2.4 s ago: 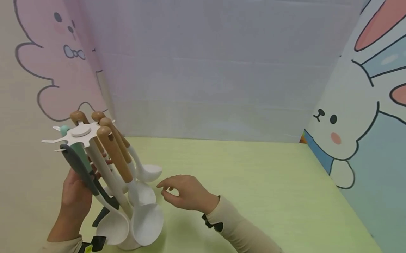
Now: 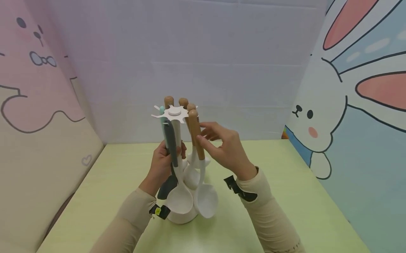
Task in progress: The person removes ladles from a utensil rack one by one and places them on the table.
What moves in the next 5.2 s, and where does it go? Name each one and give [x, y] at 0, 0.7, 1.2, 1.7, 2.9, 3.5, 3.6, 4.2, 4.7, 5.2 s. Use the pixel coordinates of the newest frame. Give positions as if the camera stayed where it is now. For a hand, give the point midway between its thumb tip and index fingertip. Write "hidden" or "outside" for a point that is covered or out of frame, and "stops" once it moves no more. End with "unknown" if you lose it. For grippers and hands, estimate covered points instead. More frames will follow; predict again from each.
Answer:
white rotating utensil rack: [179, 165] [200, 159] stops
large white ladle with wooden handle: [202, 162] [222, 160] [221, 159] [220, 159] [233, 160] [260, 167] [267, 169] [300, 184] [314, 190] [317, 193]
left hand: [181, 145] [201, 142] [202, 142] [202, 143] [176, 115] [196, 113] [199, 115] [207, 119] [204, 111] [205, 110]
right hand: [196, 133] [216, 131] [216, 133] [214, 132] [226, 129] [252, 136] [258, 137] [289, 146] [301, 153] [303, 158]

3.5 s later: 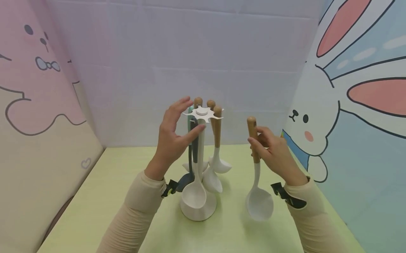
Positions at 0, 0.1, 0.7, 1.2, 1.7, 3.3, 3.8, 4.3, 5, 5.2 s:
large white ladle with wooden handle: [257, 167] [262, 167] [291, 181] [306, 188] [311, 192] [299, 194] [288, 170] [285, 171] [285, 171] [300, 198]
left hand: [196, 115] [199, 117] [207, 121] [204, 114] stops
right hand: [249, 138] [256, 139] [285, 149] [298, 155] [300, 161] [287, 167] [287, 171] [285, 172] [287, 169] [282, 158]

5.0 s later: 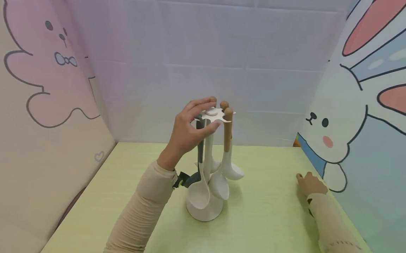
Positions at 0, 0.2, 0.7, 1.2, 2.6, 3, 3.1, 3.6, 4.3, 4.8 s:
large white ladle with wooden handle: [301, 180] [317, 213] stops
white ladle with wooden handle: [226, 155] [226, 155] [226, 155] [226, 160] [224, 164] [224, 162] [224, 161] [228, 165] [234, 170] [240, 177]
right hand: [302, 176] [297, 163] [261, 135] [230, 144] [219, 165] [218, 162] [219, 162] [223, 166] [228, 172] [235, 178]

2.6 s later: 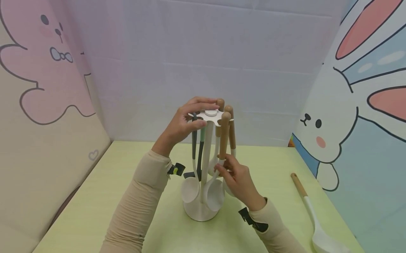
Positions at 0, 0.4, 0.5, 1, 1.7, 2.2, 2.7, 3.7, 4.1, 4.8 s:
white ladle with wooden handle: [221, 162] [222, 159] [222, 159] [226, 162] [231, 168] [237, 175] [255, 181] [288, 196] [288, 195] [284, 196]
left hand: [211, 115] [211, 115] [210, 115] [212, 114] [212, 114] [209, 112] [202, 112] [209, 120] stops
right hand: [216, 164] [216, 161] [216, 161] [220, 165] [225, 170] [232, 176] [251, 180] [286, 182] [285, 182] [278, 188]

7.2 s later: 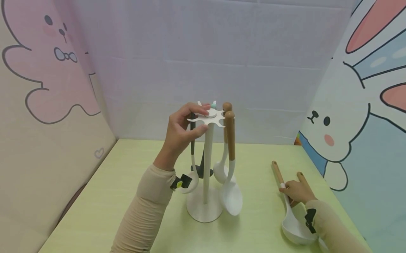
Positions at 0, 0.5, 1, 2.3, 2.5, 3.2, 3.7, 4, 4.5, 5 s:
white ladle with wooden handle: [232, 162] [232, 162] [232, 162] [230, 166] [230, 166] [230, 166] [230, 164] [235, 165] [244, 169] [253, 171]
right hand: [281, 191] [281, 194] [282, 191] [227, 173] [225, 174] [225, 173] [227, 171] [230, 173] [239, 176] [249, 177]

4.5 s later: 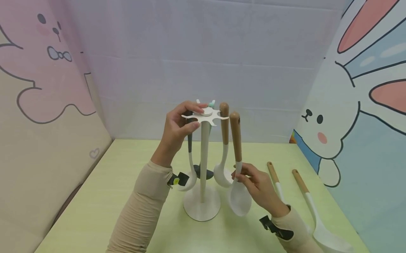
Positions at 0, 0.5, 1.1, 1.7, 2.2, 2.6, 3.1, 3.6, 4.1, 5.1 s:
white ladle with wooden handle: [239, 164] [247, 167] [258, 172] [255, 180] [253, 186] [251, 190] [249, 192] [247, 193] [250, 195] [249, 196]
left hand: [198, 119] [196, 119] [196, 119] [191, 118] [190, 118] [188, 119] stops
right hand: [234, 172] [244, 174] [254, 176] [253, 182] [250, 188] [249, 191] [246, 192] [245, 193] [247, 194] [247, 196]

